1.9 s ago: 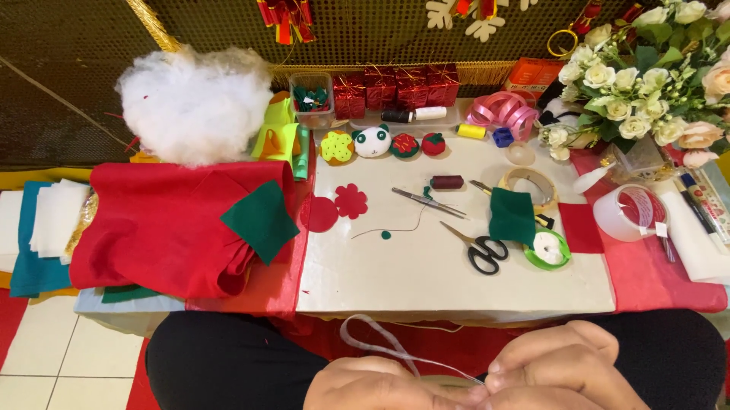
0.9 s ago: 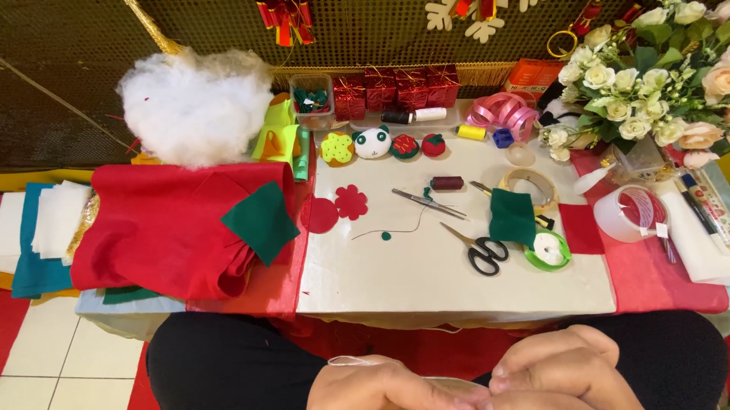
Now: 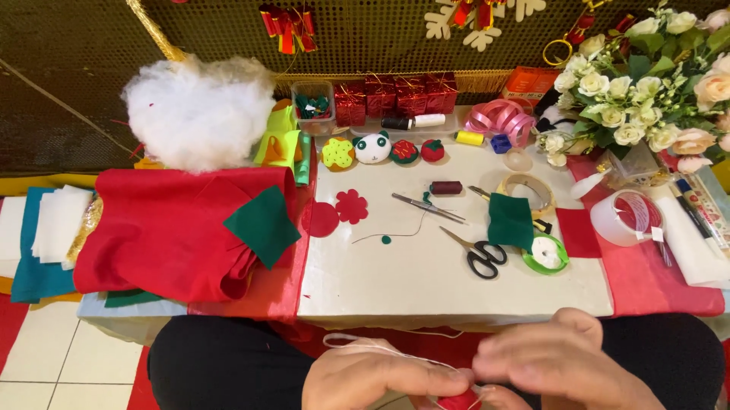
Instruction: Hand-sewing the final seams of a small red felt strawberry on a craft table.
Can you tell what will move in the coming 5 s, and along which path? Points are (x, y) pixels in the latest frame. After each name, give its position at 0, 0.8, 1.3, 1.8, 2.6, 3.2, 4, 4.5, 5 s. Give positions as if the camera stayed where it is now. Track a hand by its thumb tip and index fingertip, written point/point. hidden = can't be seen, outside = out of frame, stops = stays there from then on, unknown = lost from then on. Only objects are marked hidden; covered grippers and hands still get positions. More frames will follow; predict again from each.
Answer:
small red felt strawberry: (457, 400) (449, 371) (440, 377) (443, 394) (464, 365) (451, 320) (444, 330) (433, 327) (415, 321)
sewing needle with white thread: (447, 367) (476, 389) hidden hidden (454, 369) (448, 317) (444, 325) (434, 326) (461, 351)
left hand: (441, 409)/(460, 382) (463, 376)/(459, 370) (455, 388)/(450, 366) (418, 400)/(447, 375) (439, 349)/(443, 338) (435, 321)/(433, 315) (439, 342)/(445, 310) (434, 339)/(436, 306) (423, 329)/(414, 309)
right hand: (511, 309)/(514, 291) (512, 381)/(500, 405) unknown

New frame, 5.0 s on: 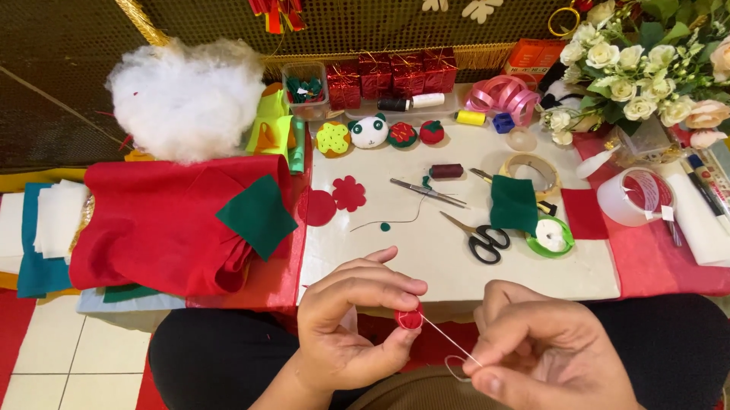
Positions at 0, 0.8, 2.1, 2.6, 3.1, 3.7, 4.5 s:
small red felt strawberry: (409, 317) (401, 311) (431, 357) (424, 357) (441, 355) (444, 339) (434, 362)
sewing needle with white thread: (459, 346) (485, 373) (441, 362) (458, 367) hidden hidden (472, 339)
left hand: (417, 325)/(408, 304) (408, 320)/(402, 302) (425, 374)/(421, 357) (430, 360)/(414, 355) (441, 372)/(430, 358) (447, 357)/(430, 332) (439, 393)/(428, 348)
right hand: (475, 378)/(471, 365) outside/(513, 400) (439, 365)/(447, 346) (474, 361)/(484, 372) (442, 367)/(443, 341) (458, 352)/(441, 327) (493, 391)/(484, 363)

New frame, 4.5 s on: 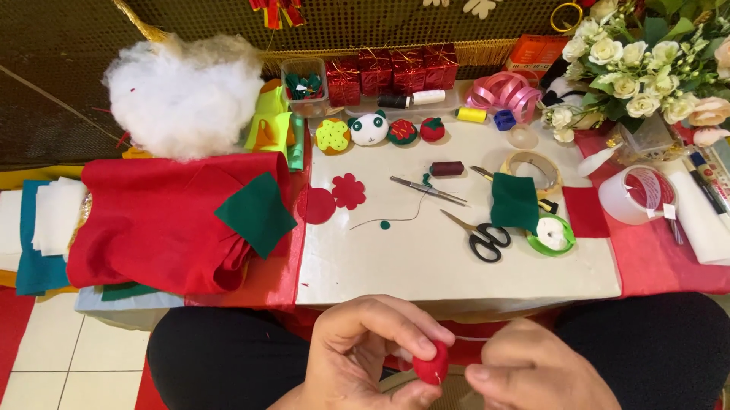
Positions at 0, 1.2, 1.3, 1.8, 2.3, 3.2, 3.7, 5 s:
small red felt strawberry: (431, 363) (435, 373) (435, 373) (434, 379) (433, 379) (434, 380) (430, 375) (440, 390)
sewing needle with white thread: (470, 339) (443, 386) (441, 387) (445, 387) (456, 400) (449, 394) (447, 387) (443, 387)
left hand: (436, 396)/(426, 349) (436, 405)/(426, 361) (432, 406)/(426, 362) (436, 405)/(429, 368) (440, 409)/(417, 372) outside/(420, 375) (448, 404)/(416, 382) outside/(422, 397)
right hand: (491, 392)/(482, 365) (462, 398)/(463, 362) (460, 399)/(462, 362) (468, 407)/(455, 369) outside/(481, 377) outside/(473, 378) (484, 408)/(466, 375) (461, 399)/(499, 400)

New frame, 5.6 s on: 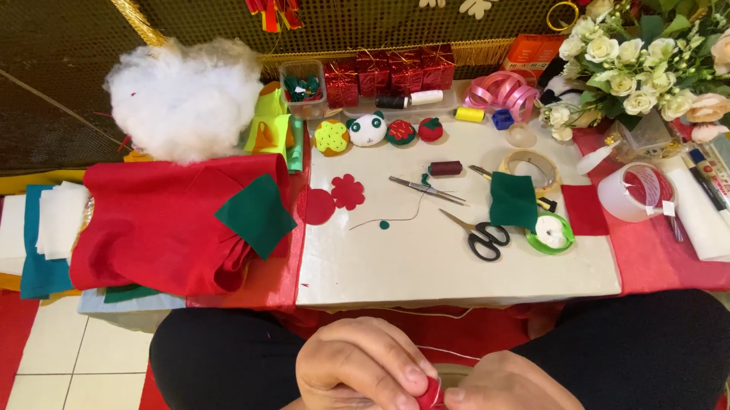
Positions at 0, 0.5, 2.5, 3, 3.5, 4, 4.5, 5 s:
small red felt strawberry: (428, 393) (429, 398) (428, 401) (432, 401) (431, 395) (433, 380) (424, 350) (436, 350)
sewing needle with white thread: (439, 396) (441, 401) hidden hidden (449, 388) (445, 375) (438, 359) (443, 348)
left hand: outside/(408, 397) outside/(408, 402) outside/(406, 401) outside/(410, 400) (421, 407)/(415, 392) (431, 397)/(420, 379) (426, 377)/(415, 349) (433, 371)/(426, 345)
right hand: (449, 396)/(477, 405) outside unknown

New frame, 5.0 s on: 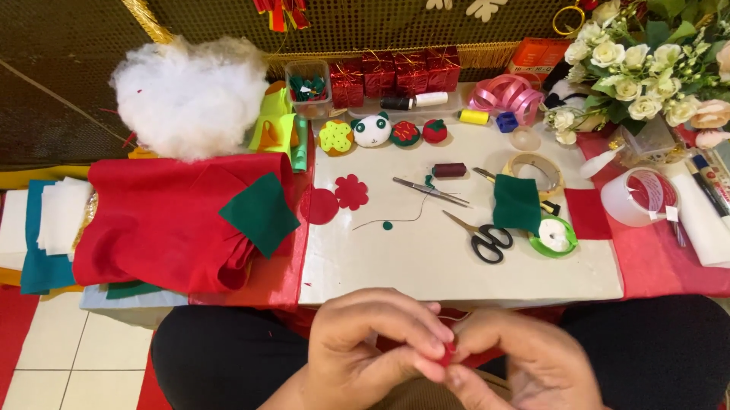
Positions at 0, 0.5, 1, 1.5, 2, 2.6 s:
small red felt strawberry: (444, 352) (440, 336) (443, 326) (439, 322) (446, 335) (455, 357)
sewing needle with white thread: (450, 350) (455, 338) (464, 321) (457, 319) (473, 314) (476, 341)
left hand: (441, 372)/(434, 346) (446, 351)/(412, 308) (445, 338)/(438, 306) (434, 329)/(428, 307) (442, 337)/(432, 320) (452, 354)/(464, 340)
right hand: (450, 365)/(455, 356) (466, 329)/(449, 309) (474, 314)/(473, 314) (471, 312)/(461, 313) (476, 309)/(471, 317) (494, 322)/(480, 327)

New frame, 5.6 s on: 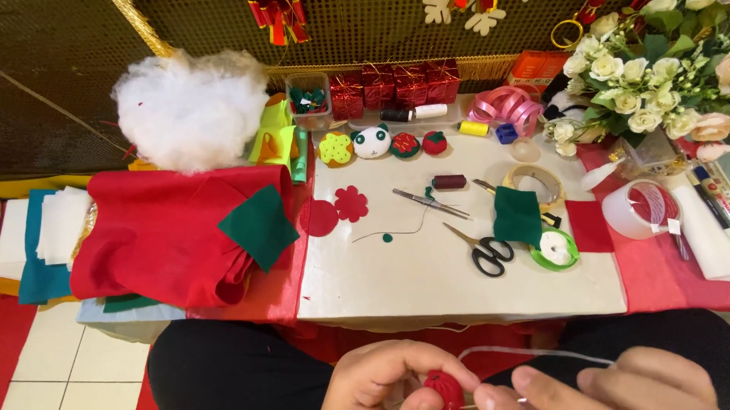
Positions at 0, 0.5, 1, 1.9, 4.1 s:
small red felt strawberry: (444, 389) (448, 393) (449, 392) (451, 404) hidden
sewing needle with white thread: (490, 404) (487, 393) (483, 381) (478, 377) hidden
left hand: (445, 389)/(470, 381) (454, 390)/(474, 385) (452, 393)/(470, 381) (464, 403)/(474, 402) (489, 381)/(529, 399)

